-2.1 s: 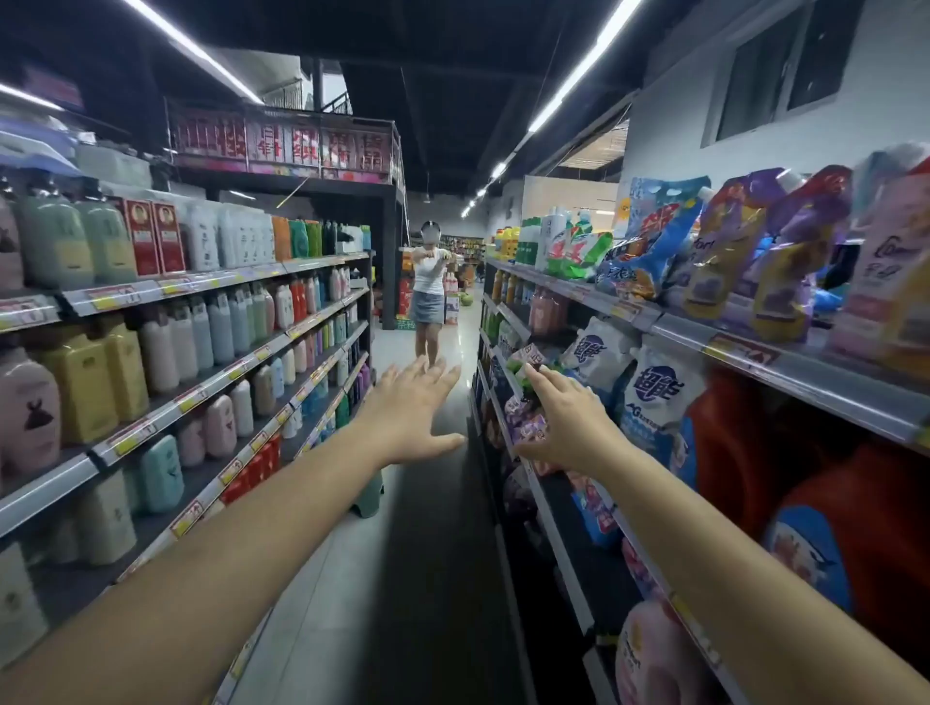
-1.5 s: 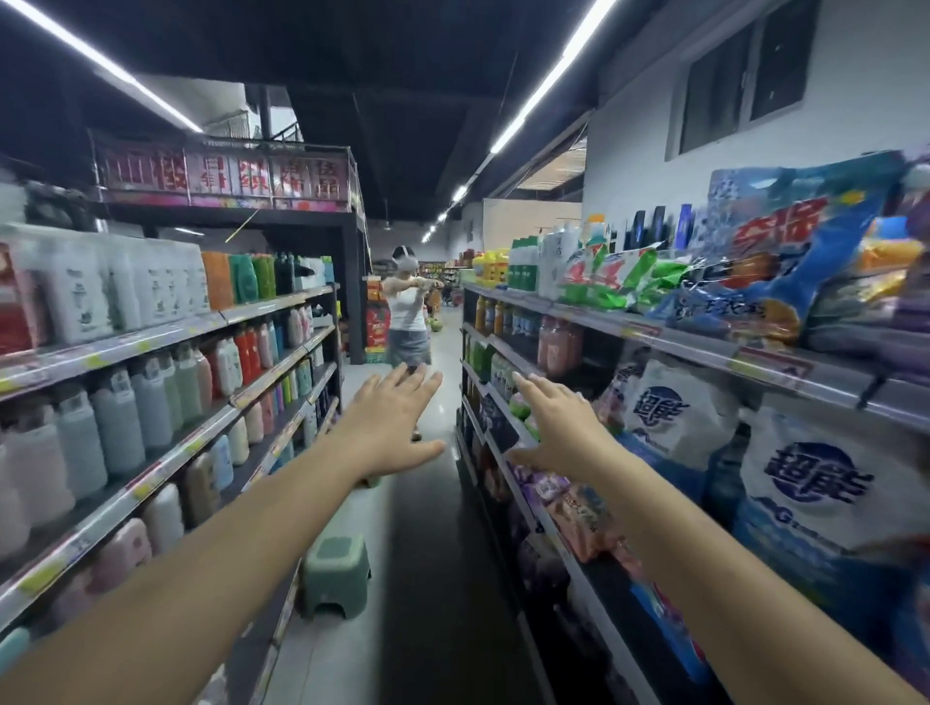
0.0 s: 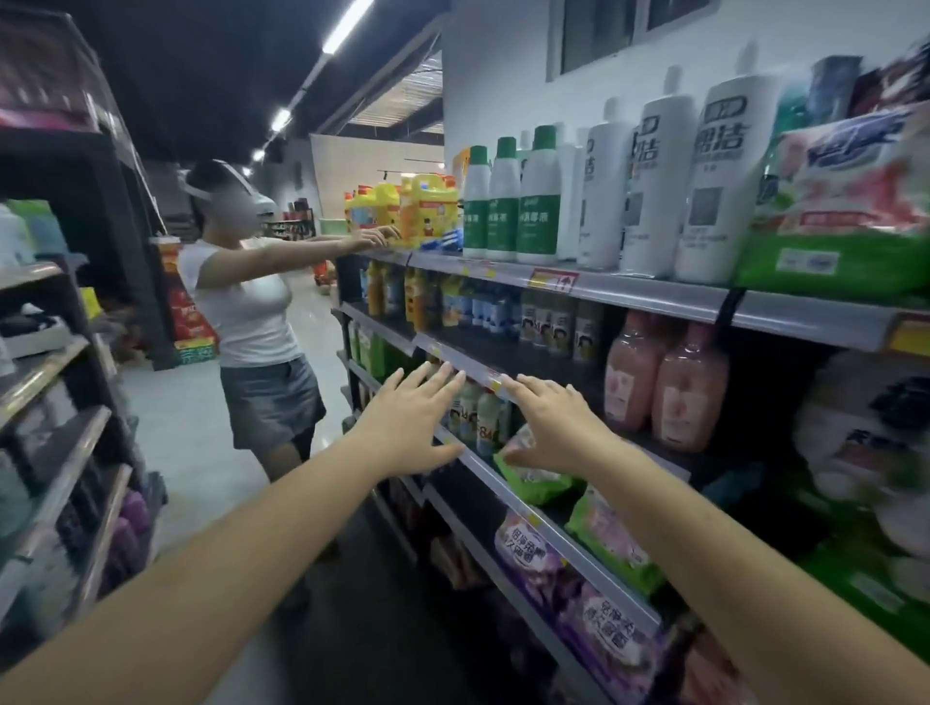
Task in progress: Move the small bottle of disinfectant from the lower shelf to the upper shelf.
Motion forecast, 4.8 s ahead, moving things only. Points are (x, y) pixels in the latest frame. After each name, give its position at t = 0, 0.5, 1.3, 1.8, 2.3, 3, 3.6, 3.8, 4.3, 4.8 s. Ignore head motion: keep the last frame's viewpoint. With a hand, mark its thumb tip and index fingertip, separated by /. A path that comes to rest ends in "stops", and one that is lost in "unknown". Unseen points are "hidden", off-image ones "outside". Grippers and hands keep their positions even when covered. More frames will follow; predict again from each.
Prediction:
small 84 disinfectant bottle with red cap: (490, 422) (490, 422) (490, 422) (490, 422) (490, 422) (490, 422) (489, 421) (484, 421) (454, 409) (453, 364)
left hand: (468, 438)/(467, 362) (486, 370)/(487, 321) (470, 355)/(481, 323) (467, 369)/(481, 339) (440, 406)/(453, 376) (465, 434)/(476, 415) (485, 431)/(485, 417) (481, 430)/(482, 414) (454, 420)/(460, 403) (447, 380)/(457, 361)
right hand: (499, 454)/(499, 368) (502, 383)/(503, 329) (482, 366)/(494, 329) (469, 381)/(478, 345) (444, 417)/(450, 384) (474, 436)/(491, 418) (488, 433)/(499, 427) (483, 435)/(495, 427) (452, 421)/(465, 410) (448, 373)/(462, 372)

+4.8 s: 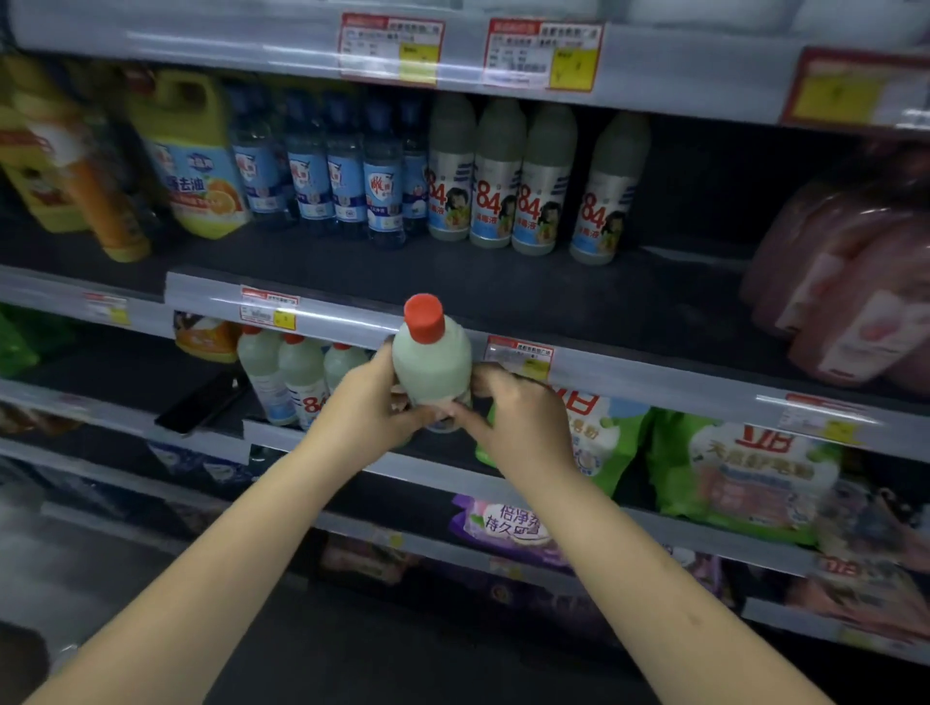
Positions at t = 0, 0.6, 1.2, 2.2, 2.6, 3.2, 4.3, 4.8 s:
small 84 disinfectant bottle with red cap: (432, 363) (560, 241) (588, 236) (543, 210) (538, 207) stops
left hand: (443, 411)/(427, 349) (556, 298)/(542, 212) (597, 287)/(585, 209) (547, 249)/(532, 209) (532, 256)/(524, 234) (528, 250)/(517, 235) stops
right hand: (444, 396)/(464, 375) (557, 289)/(577, 264) (589, 278)/(611, 246) (534, 272)/(562, 210) (531, 278)/(545, 223) (525, 279)/(531, 231) (523, 279)/(541, 223) (523, 279)/(540, 224)

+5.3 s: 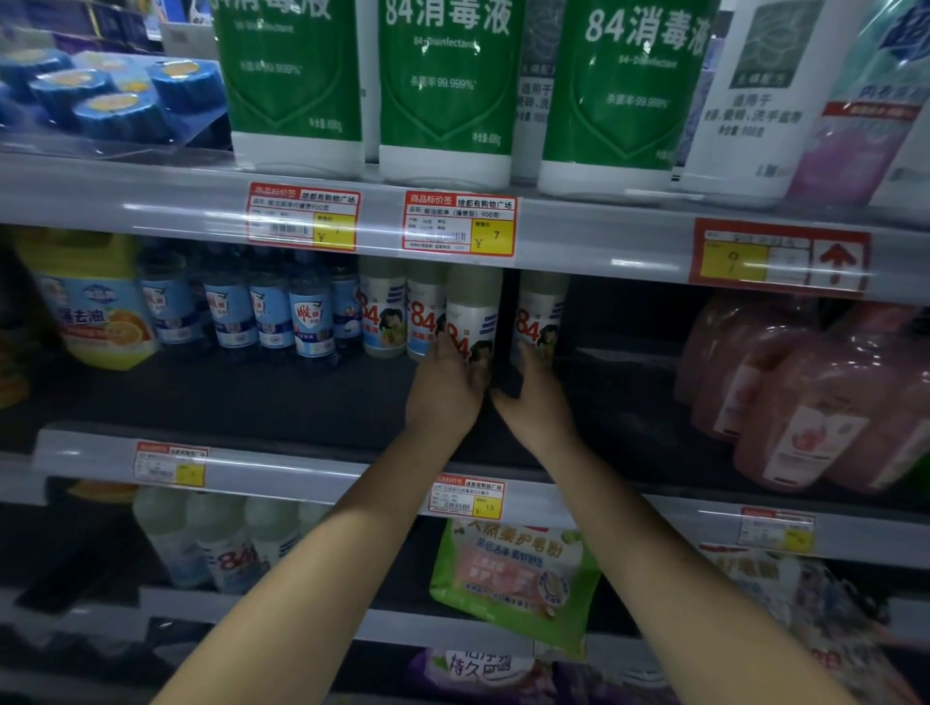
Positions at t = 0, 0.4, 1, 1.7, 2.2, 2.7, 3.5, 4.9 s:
small 84 disinfectant bottle with red cap: (539, 317) (542, 321) (539, 325) (541, 331) (568, 348) (500, 358) (403, 339) (403, 313)
left hand: (477, 360)/(458, 343) (537, 362)/(539, 340) (550, 342)/(525, 330) (550, 352)/(517, 326) (574, 396)/(542, 356) (517, 421)/(483, 362) (405, 396)/(383, 354) (309, 420)/(336, 367)
right hand: (489, 384)/(512, 331) (536, 364)/(546, 336) (538, 350)/(552, 322) (535, 353)/(540, 329) (577, 390)/(569, 361) (501, 417)/(519, 389) (424, 414)/(421, 385) (372, 429)/(363, 367)

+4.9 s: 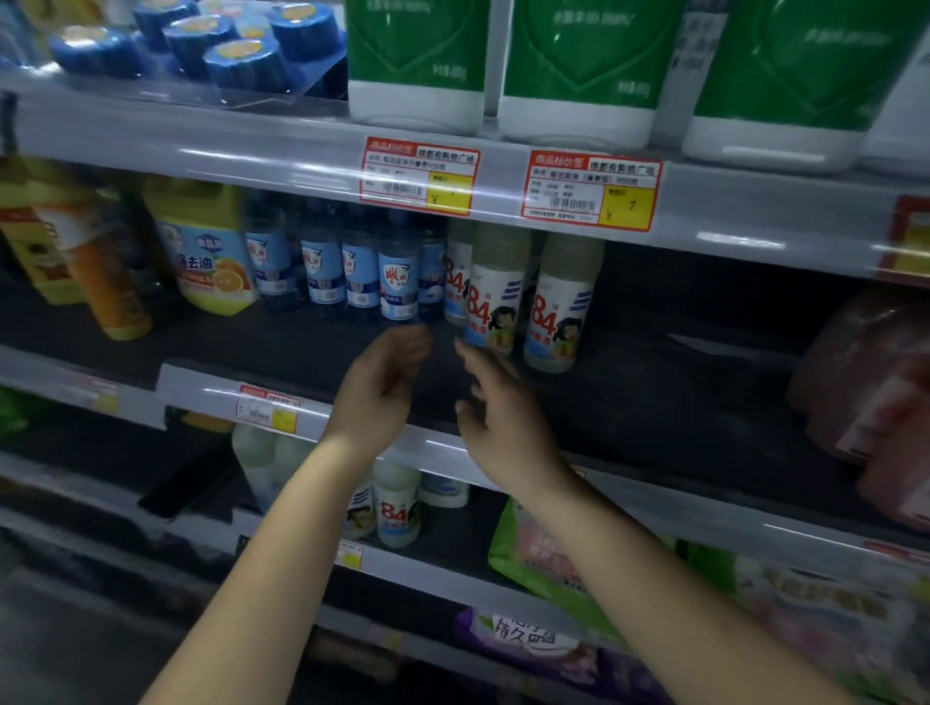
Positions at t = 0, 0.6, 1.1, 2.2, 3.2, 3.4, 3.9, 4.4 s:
small 84 disinfectant bottle with red cap: (397, 503) (397, 503) (392, 496) (379, 536) (397, 322) (400, 304) (421, 297) (432, 280)
left hand: (395, 382)/(425, 333) (376, 509)/(371, 482) (407, 515)/(387, 489) (402, 559)/(379, 516) (422, 375)/(401, 309) (422, 369)/(406, 302) (433, 353)/(419, 300) (426, 329)/(418, 306)
right hand: (457, 400)/(452, 336) (424, 523)/(414, 501) (385, 489)/(410, 462) (363, 557)/(385, 498) (380, 365)/(422, 262) (383, 340)/(425, 253) (415, 337)/(452, 296) (425, 343)/(451, 297)

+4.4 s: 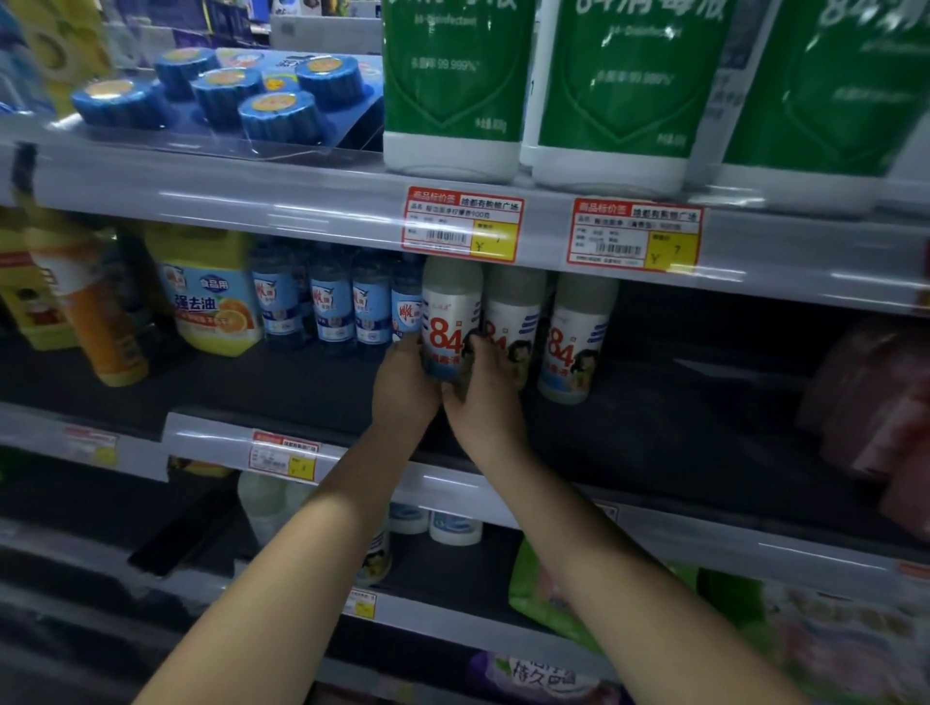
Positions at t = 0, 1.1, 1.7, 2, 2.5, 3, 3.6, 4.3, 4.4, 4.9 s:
small 84 disinfectant bottle with red cap: (373, 552) (373, 552) (373, 552) (373, 552) (364, 534) (360, 525) (341, 569) (389, 494) (400, 472) (468, 379)
left hand: (441, 366)/(431, 343) (443, 355)/(442, 355) (425, 380)/(432, 370) (327, 466)/(327, 438) (356, 572)/(346, 542) (352, 567)/(349, 538) (342, 590)/(333, 580) (358, 552)/(359, 513) (364, 532)/(364, 488) (436, 442)/(438, 392)
right hand: (443, 382)/(466, 333) (448, 390)/(447, 328) (430, 415)/(421, 340) (381, 517)/(354, 467) (362, 581)/(379, 536) (343, 553)/(370, 509) (344, 593)/(354, 537) (361, 553)/(394, 475) (369, 535)/(405, 451) (442, 429)/(475, 354)

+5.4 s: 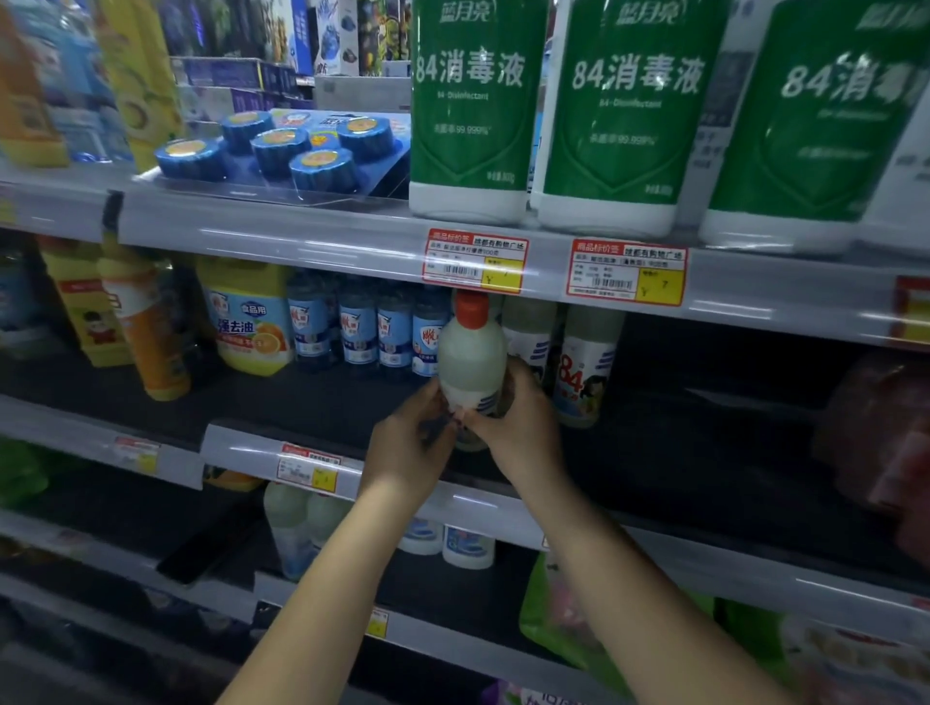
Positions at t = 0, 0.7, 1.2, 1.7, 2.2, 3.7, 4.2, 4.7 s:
small 84 disinfectant bottle with red cap: (472, 366) (456, 358) (456, 356) stops
small 84 disinfectant bottle with red cap: (328, 520) (328, 520) (328, 520) (328, 524) (328, 527) (349, 528) (379, 591) (452, 491)
left hand: (450, 424)/(454, 368) (449, 429)/(433, 370) (446, 430)/(444, 368) (350, 470)/(354, 434) (348, 533)/(314, 507) (376, 533)/(341, 511) (393, 607)/(361, 547) (502, 571)/(458, 473)
right hand: (451, 407)/(486, 355) (451, 376)/(470, 353) (455, 381)/(484, 352) (406, 474)/(400, 448) (366, 561)/(363, 540) (394, 601)/(399, 576) (384, 617)/(392, 590) (421, 569)/(439, 512)

